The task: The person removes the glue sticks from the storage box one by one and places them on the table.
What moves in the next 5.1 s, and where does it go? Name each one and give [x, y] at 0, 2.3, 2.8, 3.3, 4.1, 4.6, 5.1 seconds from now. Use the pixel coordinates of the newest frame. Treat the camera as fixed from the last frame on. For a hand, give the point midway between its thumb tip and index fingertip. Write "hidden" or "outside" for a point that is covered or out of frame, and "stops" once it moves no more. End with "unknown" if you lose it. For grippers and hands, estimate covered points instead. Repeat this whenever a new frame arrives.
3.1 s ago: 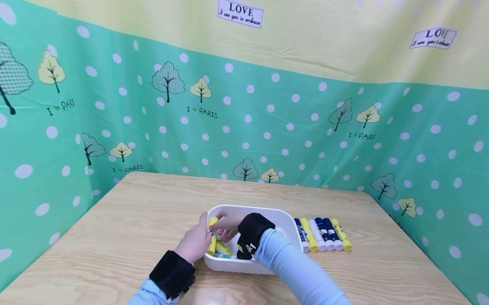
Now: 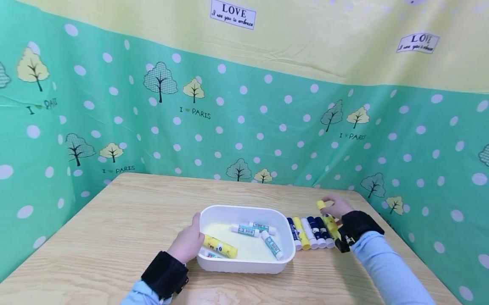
white plastic storage box: [245, 240] [245, 240] [245, 240] [247, 239] [236, 234] stops
yellow glue stick: [329, 219] [338, 229] stops
left hand: [194, 225] [195, 225] [195, 225] [194, 224] [190, 218] [211, 225] [213, 237]
right hand: [321, 208] [339, 223] [312, 214] [280, 230] [272, 222] stops

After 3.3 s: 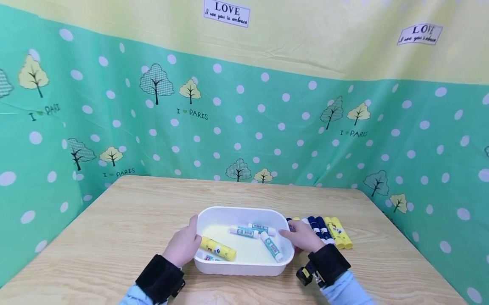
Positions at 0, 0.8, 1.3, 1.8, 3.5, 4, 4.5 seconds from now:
white plastic storage box: [244, 241] [233, 236] stops
yellow glue stick: [218, 248] [218, 248] [218, 248] [218, 248] [225, 242] [227, 243] [218, 249]
left hand: [191, 227] [187, 221] [208, 227] [210, 240] [219, 232] stops
right hand: [279, 231] [271, 223] stops

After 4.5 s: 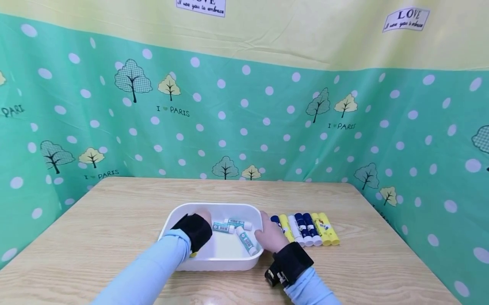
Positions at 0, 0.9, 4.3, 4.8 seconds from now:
yellow glue stick: [194, 252] [188, 233] [145, 251] [145, 251]
left hand: [198, 236] [196, 209] unknown

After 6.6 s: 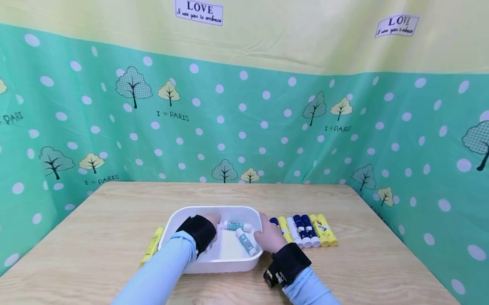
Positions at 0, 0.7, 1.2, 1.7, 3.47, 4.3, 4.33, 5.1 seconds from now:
white and teal glue stick: [220, 226] [214, 235] [202, 230] [165, 215] [140, 249] stops
left hand: [211, 235] [209, 236] [204, 224] [170, 212] [144, 240] unknown

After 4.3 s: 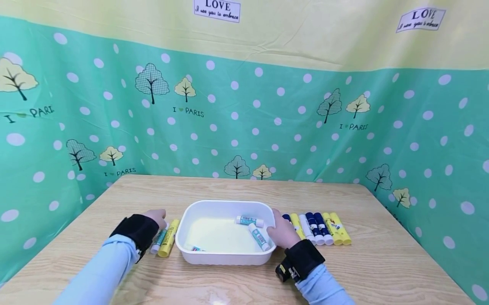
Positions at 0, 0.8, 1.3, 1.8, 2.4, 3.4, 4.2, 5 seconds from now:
white and teal glue stick: [259, 237] [259, 237] [259, 237] [259, 242] hidden hidden [243, 241] [199, 211]

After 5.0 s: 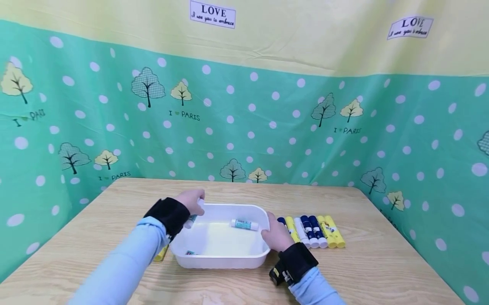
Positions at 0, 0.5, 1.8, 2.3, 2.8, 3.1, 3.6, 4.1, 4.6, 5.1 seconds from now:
white and teal glue stick: [194, 214] [159, 223] hidden [146, 243] stops
white and teal glue stick: [244, 225] [244, 225] [244, 225] [244, 225] [244, 225] [244, 225] [244, 225] [254, 225] [253, 233] [253, 232]
left hand: [197, 210] [162, 216] unknown

